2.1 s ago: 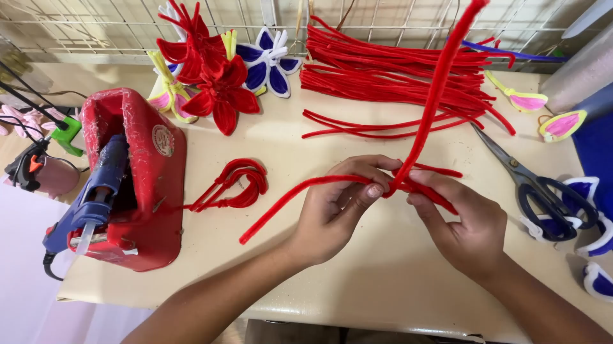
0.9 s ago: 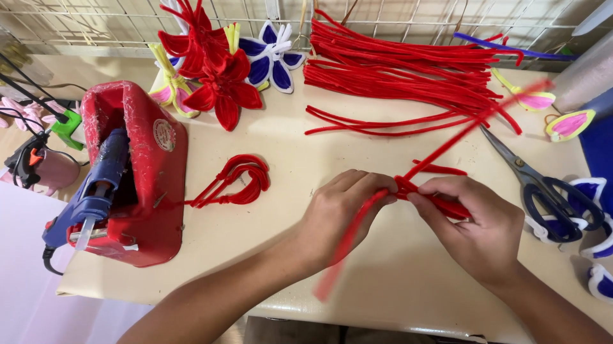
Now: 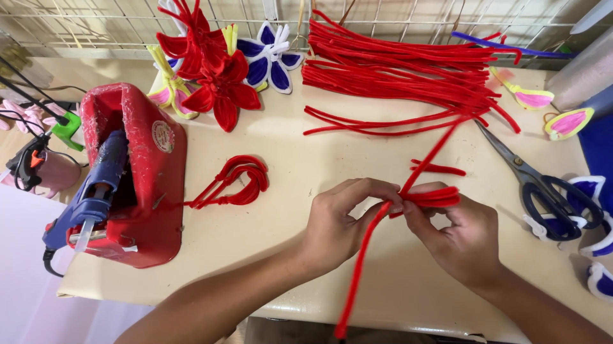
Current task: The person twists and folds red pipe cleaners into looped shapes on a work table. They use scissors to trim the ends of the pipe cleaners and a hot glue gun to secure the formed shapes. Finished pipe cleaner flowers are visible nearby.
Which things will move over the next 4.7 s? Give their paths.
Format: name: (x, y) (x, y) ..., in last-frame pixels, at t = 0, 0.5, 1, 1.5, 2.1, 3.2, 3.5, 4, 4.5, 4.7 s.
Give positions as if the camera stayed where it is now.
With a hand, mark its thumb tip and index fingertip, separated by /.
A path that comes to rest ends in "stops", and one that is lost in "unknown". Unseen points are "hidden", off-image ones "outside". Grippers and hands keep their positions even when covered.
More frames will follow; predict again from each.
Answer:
twisted red pipe cleaner bundle with two long ends: (404, 198) (402, 205) (379, 201) (417, 204) (423, 224) (442, 222) (442, 222) (450, 244) (437, 214) (402, 197)
left hand: (391, 200)/(397, 200) (397, 204)/(400, 201) (381, 179)/(380, 187) (401, 211)/(402, 237) (416, 234)/(411, 247) (416, 241)/(408, 267) (414, 241)/(409, 266) (433, 262)/(433, 265) (410, 228)/(414, 252) (392, 200)/(409, 215)
right hand: (408, 204)/(403, 201) (397, 222)/(396, 231) (396, 214)/(395, 201) (456, 163)/(422, 180) (438, 177)/(417, 205) (512, 133)/(508, 168) (551, 121)/(526, 150) (512, 137)/(490, 169) (539, 130)/(509, 158) (492, 141)/(480, 97)

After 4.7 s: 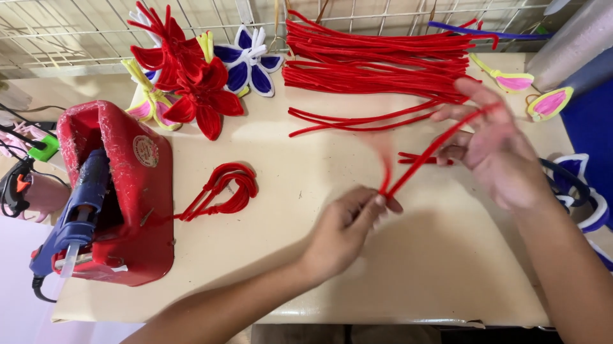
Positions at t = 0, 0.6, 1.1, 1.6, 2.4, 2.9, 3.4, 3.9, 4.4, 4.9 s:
twisted red pipe cleaner bundle with two long ends: (389, 193) (361, 178) (375, 191) (378, 186) (385, 191) (393, 199) (400, 213) (412, 201) (401, 206) (415, 220)
short folded red pipe cleaner: (424, 159) (387, 180) (401, 185) (364, 202) hidden hidden hidden hidden hidden hidden
left hand: (380, 197)/(398, 211) (362, 176)/(354, 182) (379, 192)/(365, 197) (372, 188)/(367, 188) (389, 204)/(391, 214) (393, 215)/(398, 229) (400, 240)/(397, 245) (394, 229)/(391, 233) (399, 211)/(400, 236) (391, 233)/(378, 255)
right hand: (473, 130)/(459, 86) (411, 182)/(408, 176) (416, 180)/(425, 171) (389, 199)/(400, 184) (403, 187)/(404, 181) (418, 182)/(425, 173) (413, 186)/(402, 195) (446, 156)/(424, 177) (397, 187)/(384, 208) (513, 120)/(527, 141)

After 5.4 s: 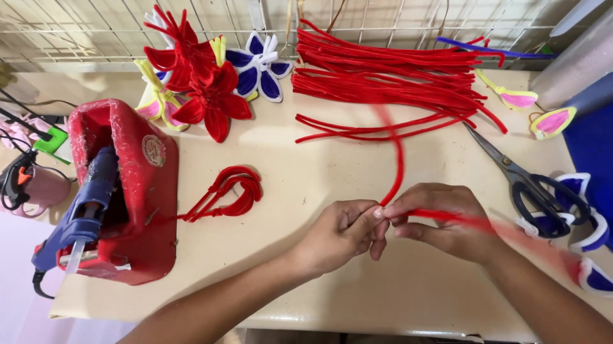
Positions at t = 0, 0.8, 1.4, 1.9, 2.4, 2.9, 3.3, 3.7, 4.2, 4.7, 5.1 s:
twisted red pipe cleaner bundle with two long ends: (386, 206) (390, 235) (393, 217) (391, 219) (399, 217) (397, 229) (394, 219) (389, 222) (390, 219) (412, 192) (392, 200)
left hand: (383, 208)/(381, 238) (378, 241)/(383, 258) (374, 215)/(392, 215) (385, 220)/(381, 221) (391, 231)/(386, 212) (387, 229)/(384, 238) (386, 230)/(379, 216) (380, 224)/(381, 232) (377, 229)/(371, 222) (339, 173)/(346, 179) (388, 210)/(403, 180)
right hand: (393, 230)/(389, 215) (399, 232)/(386, 227) (396, 221)/(397, 233) (398, 211)/(388, 210) (399, 222)/(399, 225) (401, 219)/(399, 218) (395, 219)/(399, 232) (402, 222)/(394, 215) (397, 227)/(392, 240) (440, 190)/(431, 182) (405, 216)/(402, 206)

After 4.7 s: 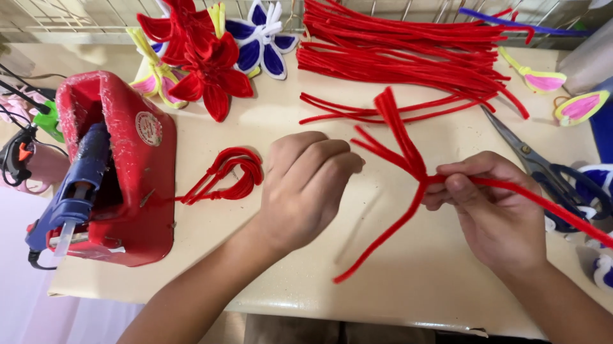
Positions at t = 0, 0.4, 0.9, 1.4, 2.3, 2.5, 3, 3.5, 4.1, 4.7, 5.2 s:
twisted red pipe cleaner bundle with two long ends: (423, 180) (402, 187) (407, 181) (383, 180) (372, 183) (377, 187) (378, 185) (379, 194) (378, 191) (379, 199) (377, 207)
left hand: (345, 156)/(353, 163) (398, 199)/(415, 167) (411, 218)/(416, 175) (375, 174)/(384, 176) (370, 172)/(368, 188) (373, 176)/(371, 198) (373, 180)/(369, 196) (374, 202)/(367, 210) (367, 192)/(359, 205) (371, 202)/(364, 211) (373, 207)/(364, 227)
right hand: (455, 179)/(445, 170) (414, 205)/(411, 194) (430, 191)/(426, 185) (405, 195)/(399, 188) (400, 223)/(400, 192) (415, 200)/(404, 195) (425, 194)/(415, 183) (441, 179)/(429, 168) (419, 205)/(415, 200) (425, 197)/(422, 188) (435, 188)/(411, 190)

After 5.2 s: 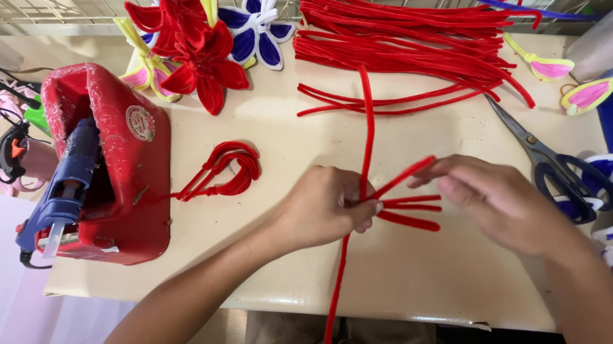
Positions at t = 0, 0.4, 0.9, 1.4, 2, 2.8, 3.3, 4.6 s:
twisted red pipe cleaner bundle with two long ends: (379, 203) (382, 201) (371, 181) (388, 215) (403, 233) (399, 238) (377, 201) (407, 202)
left hand: (375, 203)/(366, 224) (378, 201)/(368, 220) (365, 178)/(358, 193) (381, 213)/(363, 223) (392, 221)/(393, 227) (382, 229)/(378, 241) (363, 191)/(358, 194) (380, 201)/(396, 202)
right hand: (440, 183)/(415, 184) (435, 182)/(427, 188) (413, 208)/(417, 210) (410, 216)/(406, 224) (386, 254)/(417, 285) (401, 254)/(380, 271) (416, 237)/(443, 247) (418, 208)/(405, 210)

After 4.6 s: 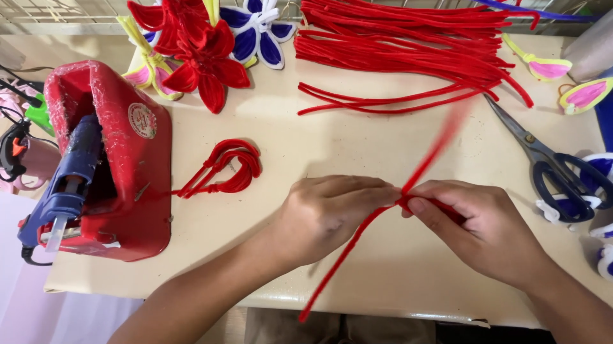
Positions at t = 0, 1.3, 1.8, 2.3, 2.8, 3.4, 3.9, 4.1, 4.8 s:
twisted red pipe cleaner bundle with two long ends: (404, 199) (410, 210) (398, 207) (384, 247) (394, 256) (391, 253) stops
left hand: (378, 197)/(393, 198) (395, 213)/(401, 203) (377, 203)/(390, 206) (363, 253)/(370, 251) (371, 263)/(379, 257) (376, 280)/(381, 256) (376, 261)/(387, 238) (377, 254)/(386, 240) (364, 245)/(371, 239)
right hand: (415, 204)/(403, 207) (421, 215)/(412, 216) (405, 203)/(408, 214) (387, 238)/(379, 246) (391, 239)/(376, 237) (420, 269)/(402, 248) (420, 264)/(404, 243) stops

